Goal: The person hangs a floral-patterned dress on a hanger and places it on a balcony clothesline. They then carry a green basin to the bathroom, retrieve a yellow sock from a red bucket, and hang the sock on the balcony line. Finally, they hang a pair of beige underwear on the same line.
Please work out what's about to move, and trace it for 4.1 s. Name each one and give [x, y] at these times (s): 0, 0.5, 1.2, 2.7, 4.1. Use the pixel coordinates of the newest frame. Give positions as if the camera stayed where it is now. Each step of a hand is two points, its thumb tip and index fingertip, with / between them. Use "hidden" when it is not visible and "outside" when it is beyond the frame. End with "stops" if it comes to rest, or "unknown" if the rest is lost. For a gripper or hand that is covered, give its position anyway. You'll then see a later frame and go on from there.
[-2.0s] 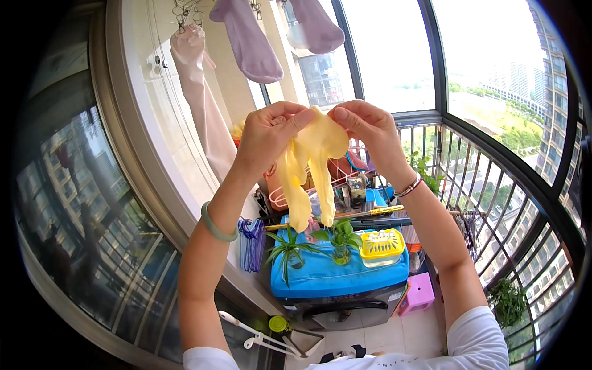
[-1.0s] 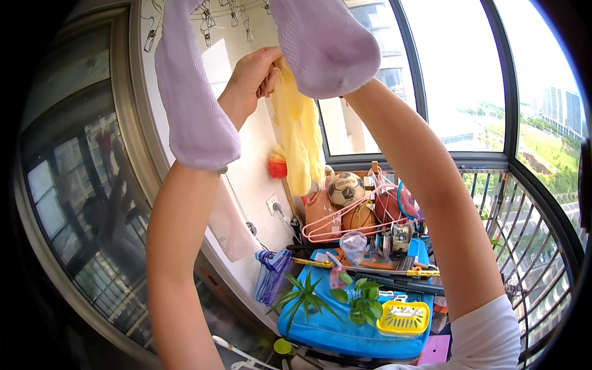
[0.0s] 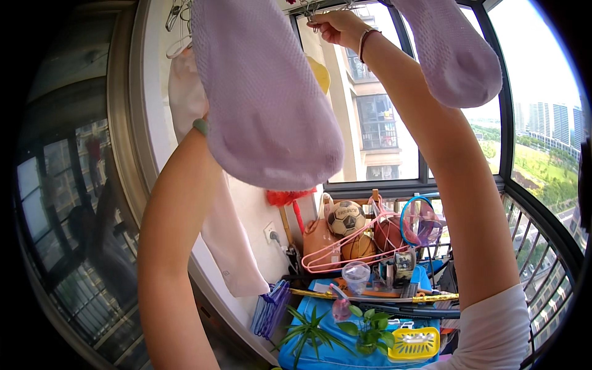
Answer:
yellow sock: [319, 76] [332, 112] [359, 104] [379, 92] [384, 98]
yellow sock: [312, 138] [311, 125] [335, 115] [348, 167] [357, 200]
round metal clip hanger: [301, 7] outside outside outside outside
left hand: [297, 50]/[294, 63] [307, 35]/[303, 51] [339, 19]/[332, 30] [369, 75]/[359, 87] [383, 120]/[369, 120]
right hand: [307, 23]/[308, 26] outside/[311, 13] outside/[333, 9] [383, 39]/[377, 36] [408, 25]/[397, 29]

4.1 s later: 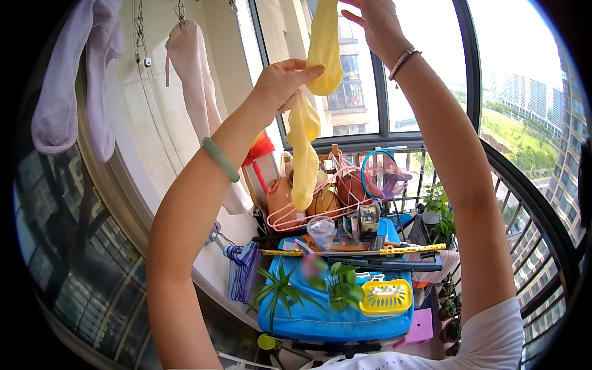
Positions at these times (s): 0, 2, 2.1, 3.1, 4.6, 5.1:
yellow sock: [324, 48] outside stops
yellow sock: [303, 148] [329, 83] [328, 79] [273, 12] [315, 24] [312, 23]
left hand: [322, 68]/[312, 71] outside/[314, 15] outside/[312, 8] outside outside outside
right hand: outside outside/[337, 6] outside/[333, 4] unknown

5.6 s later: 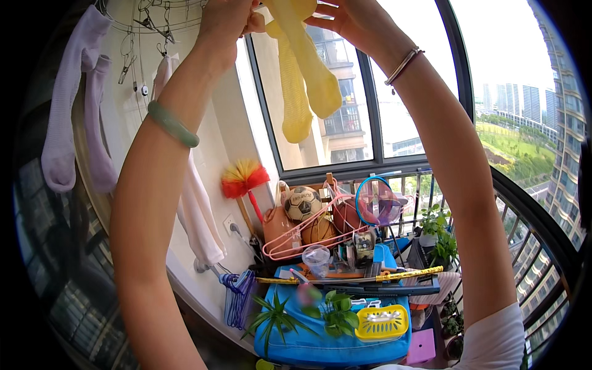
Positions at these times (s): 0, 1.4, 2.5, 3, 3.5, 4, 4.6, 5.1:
yellow sock: [309, 54] hidden hidden hidden hidden hidden [289, 85] [289, 85]
sheer beige sock: hidden [298, 255] [318, 279] [310, 273] [336, 265] [277, 250] [310, 282] [289, 240]
sheer beige sock: hidden [296, 263] [297, 285] [284, 273] [277, 282] [233, 269] [274, 264] [226, 224]
left hand: outside [286, 218]/[312, 227] [294, 250]/[314, 245] [278, 247]/[294, 247] [280, 260]/[289, 243] [218, 221]/[228, 224] [302, 260]/[300, 245] [260, 213]/[262, 195]
right hand: outside [307, 266]/[296, 244] [315, 235]/[316, 233] [310, 254]/[307, 242] [323, 235]/[314, 235] [338, 273]/[340, 260] [310, 256]/[310, 234] [293, 199]/[291, 190]

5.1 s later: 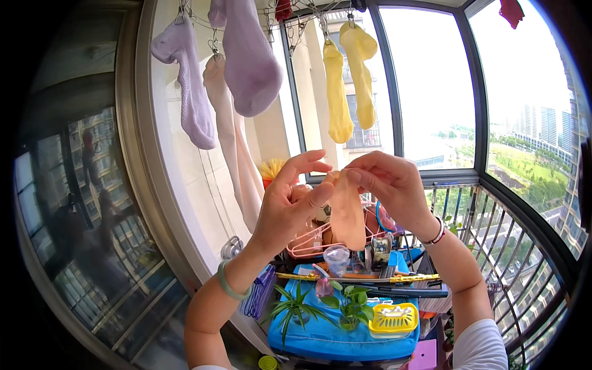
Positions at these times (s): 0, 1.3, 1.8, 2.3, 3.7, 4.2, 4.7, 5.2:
sheer beige sock: [347, 208] [335, 138] [298, 113] [296, 94] [296, 76] [299, 68] [306, 60] [306, 64]
sheer beige sock: [300, 193] [276, 111] [252, 85] [263, 61] [269, 51] [272, 44] [276, 34] [273, 46]
round metal clip hanger: [278, 13] [278, 13] [278, 13] [278, 13] [252, 19] [237, 21] [236, 12] [231, 19]
left hand: [331, 185]/[329, 174] [314, 54]/[317, 79] [299, 47]/[288, 61] [291, 30]/[279, 43] [286, 12]/[267, 30] [283, 6]/[282, 18] outside/[277, 11] [277, 7]/[278, 21]
right hand: [353, 178]/[349, 173] [333, 56]/[323, 65] [315, 46]/[315, 50] [308, 31]/[306, 35] outside outside outside outside

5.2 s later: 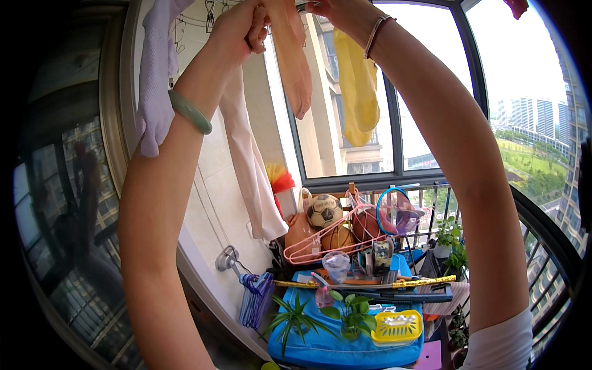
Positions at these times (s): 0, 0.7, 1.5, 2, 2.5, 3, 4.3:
sheer beige sock: [293, 57] [318, 116] stops
sheer beige sock: [255, 39] [279, 107] [345, 203] [329, 221] [336, 231] [368, 251] [357, 197]
round metal clip hanger: [204, 11] hidden hidden hidden hidden hidden [252, 2]
left hand: outside/[260, 11] [274, 42]/[301, 60] [319, 174]/[329, 187] [316, 169]/[328, 166] [307, 228]/[315, 217] [352, 216]/[351, 198] [297, 110]/[302, 125]
right hand: outside [296, 75]/[302, 65] [359, 164]/[357, 168] [342, 248]/[341, 213] [371, 206]/[368, 204] [356, 185]/[355, 182] [363, 98]/[355, 115]

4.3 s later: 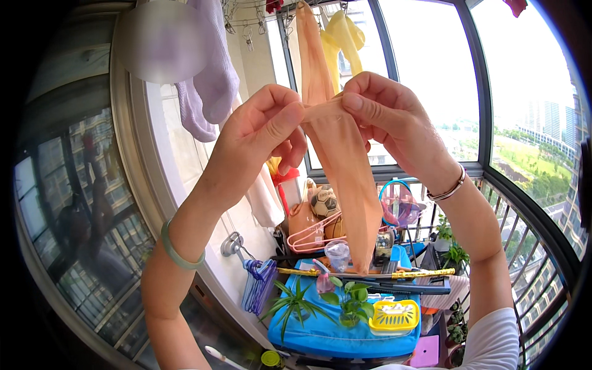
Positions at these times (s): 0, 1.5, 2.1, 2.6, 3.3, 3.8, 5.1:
sheer beige sock: [347, 176] [279, 78] [275, 68] [275, 67] [298, 61] [316, 100] [295, 95]
left hand: [296, 102]/[301, 115] [245, 12]/[256, 15] [244, 1]/[261, 7] [247, 1]/[260, 10] outside outside [279, 115]/[278, 125]
right hand: [351, 93]/[346, 107] outside outside outside outside outside [314, 111]/[305, 116]

